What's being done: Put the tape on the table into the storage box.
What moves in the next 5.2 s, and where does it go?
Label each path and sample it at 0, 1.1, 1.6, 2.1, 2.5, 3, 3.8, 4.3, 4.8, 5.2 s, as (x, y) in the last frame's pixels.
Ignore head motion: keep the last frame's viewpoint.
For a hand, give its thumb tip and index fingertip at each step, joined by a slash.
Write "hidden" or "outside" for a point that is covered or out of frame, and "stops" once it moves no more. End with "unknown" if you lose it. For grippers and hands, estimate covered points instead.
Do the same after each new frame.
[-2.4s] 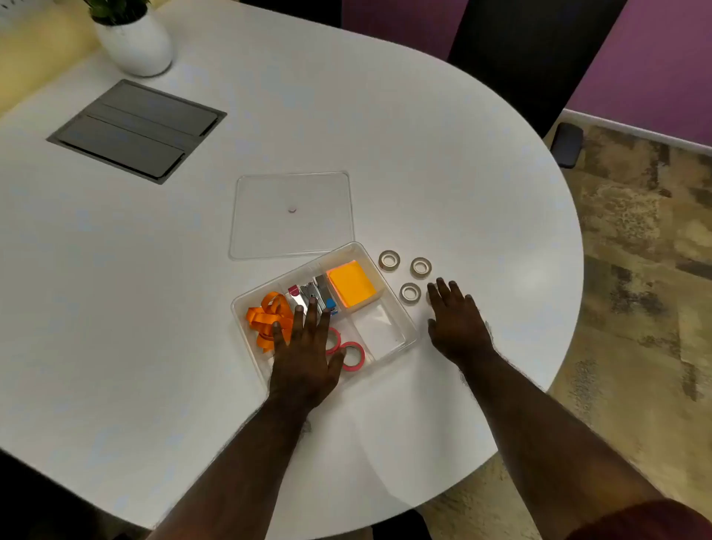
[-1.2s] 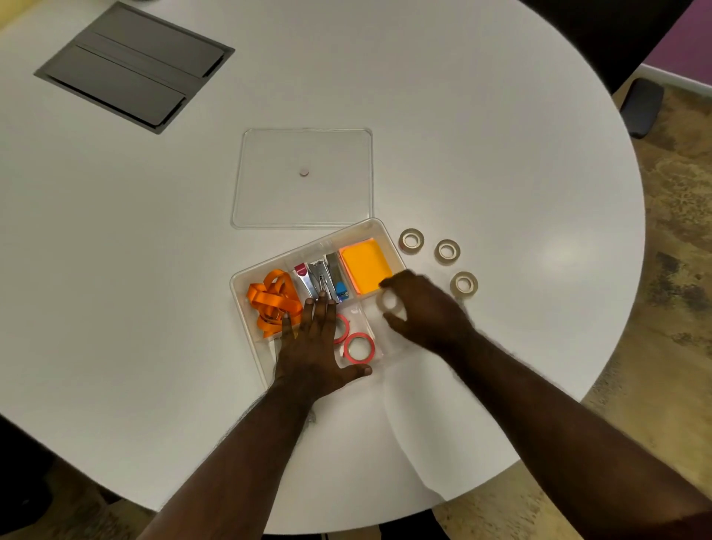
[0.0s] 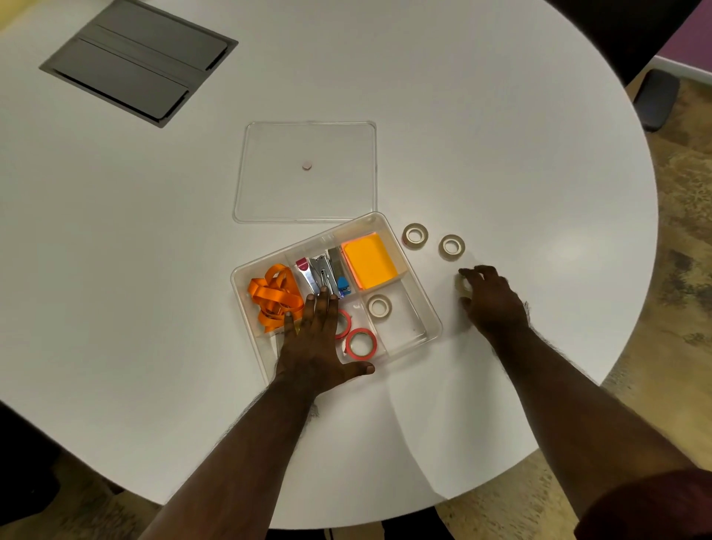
small clear tape roll: (464, 284) hidden (399, 324) (399, 324) (399, 324) (399, 324) (399, 324) hidden hidden hidden
small clear tape roll: (452, 246) (452, 246) (447, 245) (412, 262) (406, 278) (399, 298) stops
small clear tape roll: (415, 235) (415, 235) (415, 235) (415, 235) (415, 235) (415, 235) (422, 228) (391, 332) stops
right hand: (466, 303)/(466, 276) (385, 326)/(389, 301) (450, 260)/(445, 234) (401, 280)/(403, 249) (399, 309)/(394, 289) (434, 239)/(429, 222) (419, 244)/(427, 213) (388, 344)/(393, 314) (406, 303)/(405, 296) (413, 339)/(411, 331)

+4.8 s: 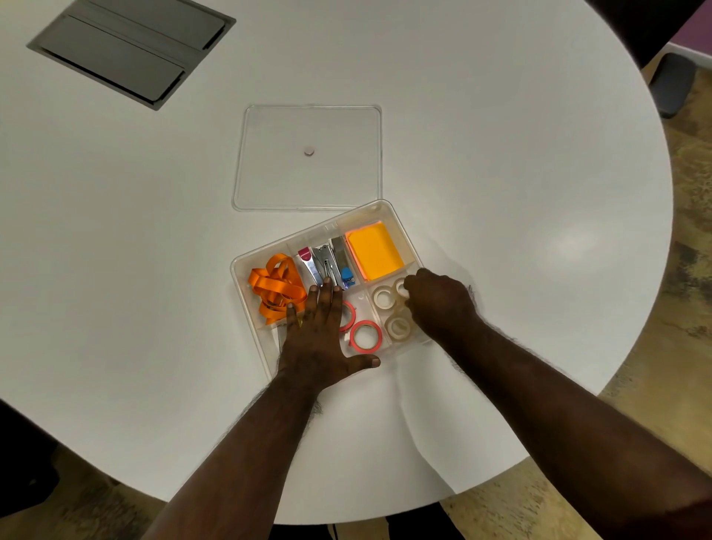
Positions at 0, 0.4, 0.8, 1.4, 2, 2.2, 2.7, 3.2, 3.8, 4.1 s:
small clear tape roll: (403, 288) (402, 288) (385, 295) stops
right hand: (413, 295)/(412, 288) (420, 331)/(418, 323) (390, 311)/(391, 295) (402, 289)/(399, 278) (393, 294)/(401, 290) (392, 293)/(397, 281) (387, 293)/(396, 284) (416, 307)/(411, 301) (417, 321)/(422, 320) (413, 312)/(419, 311)

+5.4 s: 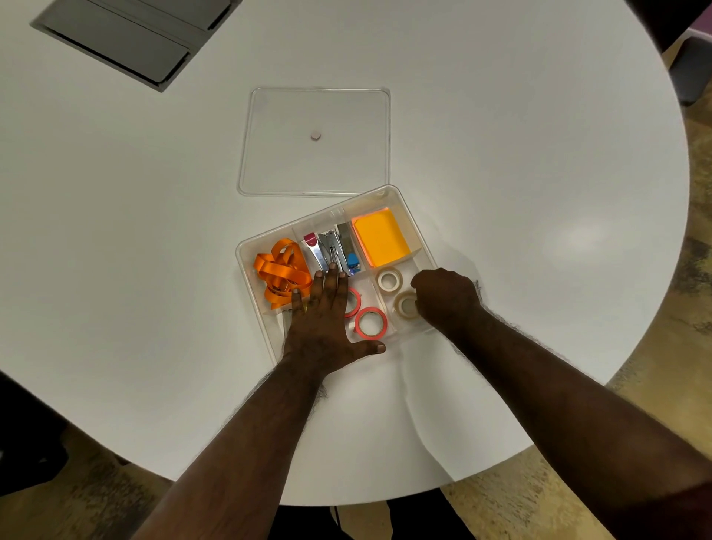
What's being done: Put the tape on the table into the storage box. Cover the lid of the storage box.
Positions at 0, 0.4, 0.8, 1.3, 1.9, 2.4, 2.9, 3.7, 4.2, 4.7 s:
left hand: (385, 342)/(346, 271) (384, 342)/(345, 271) (386, 341)/(346, 270) (386, 341)/(346, 271) (386, 342)/(345, 271) (387, 341)/(346, 270) (386, 341)/(346, 270) (350, 290)/(319, 241) (251, 198)/(228, 184) (264, 205)/(239, 190)
right hand: (426, 294)/(423, 288) (405, 304)/(417, 297) (408, 297)/(420, 298) (424, 295)/(425, 295) (429, 300)/(420, 299) (432, 313)/(425, 309) (425, 308)/(417, 299) (417, 201)/(416, 185) (382, 169)/(398, 172) (372, 167)/(386, 178)

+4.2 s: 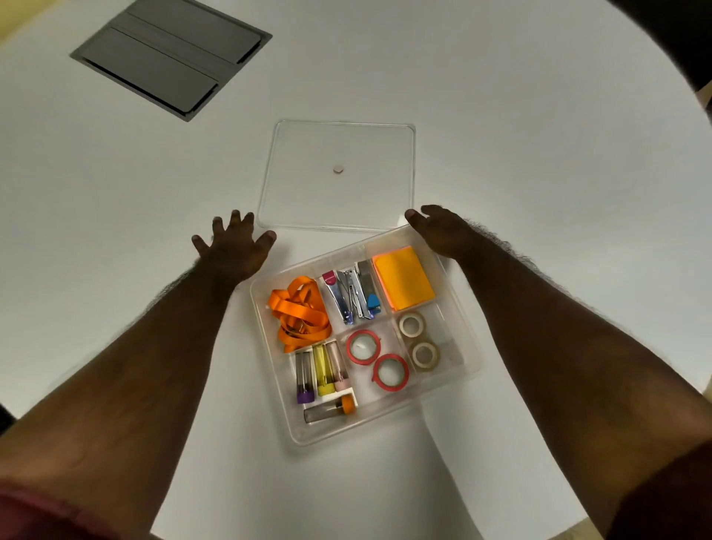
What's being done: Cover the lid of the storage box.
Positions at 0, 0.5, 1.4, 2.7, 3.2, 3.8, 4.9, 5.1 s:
clear plastic lid: (338, 173) (334, 170) (323, 164) (367, 271) (374, 344) (365, 330) stops
left hand: (269, 232)/(247, 216) (281, 238)/(257, 221) (256, 199)/(237, 182) (218, 269)/(226, 248) (270, 335)/(263, 308) (267, 331)/(259, 321) (268, 340)/(271, 339) (295, 405)/(292, 382)
right hand: (407, 208)/(423, 209) (396, 204)/(409, 215) (376, 213)/(381, 215) (473, 186)/(467, 168) (454, 269)/(457, 263) (428, 252)/(434, 249) (441, 265)/(438, 277) (457, 343)/(453, 319)

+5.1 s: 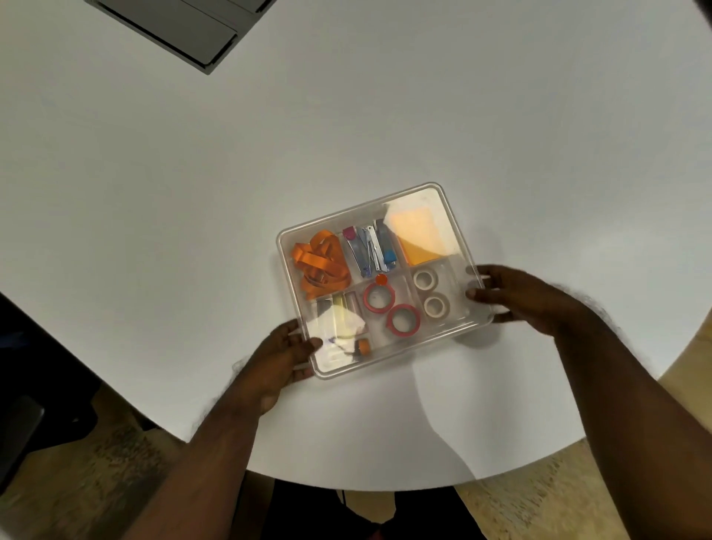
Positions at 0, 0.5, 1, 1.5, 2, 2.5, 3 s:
clear plastic lid: (383, 279) (382, 280) (381, 281) (381, 279) (382, 279) (396, 280) (424, 285)
clear compartment storage box: (384, 284) (382, 284) (383, 283) (383, 282) (383, 283) (395, 284) (422, 290)
left hand: (318, 344)/(314, 326) (320, 367)/(315, 344) (336, 357)/(303, 298) (338, 374)/(288, 294) (338, 371)/(290, 290) (321, 332)/(304, 274) (338, 308)/(321, 247)
right hand: (467, 294)/(464, 275) (477, 317)/(472, 298) (460, 228)/(468, 216) (434, 184)/(442, 202) (446, 191)/(443, 213) (483, 296)/(482, 287) (509, 315)/(521, 306)

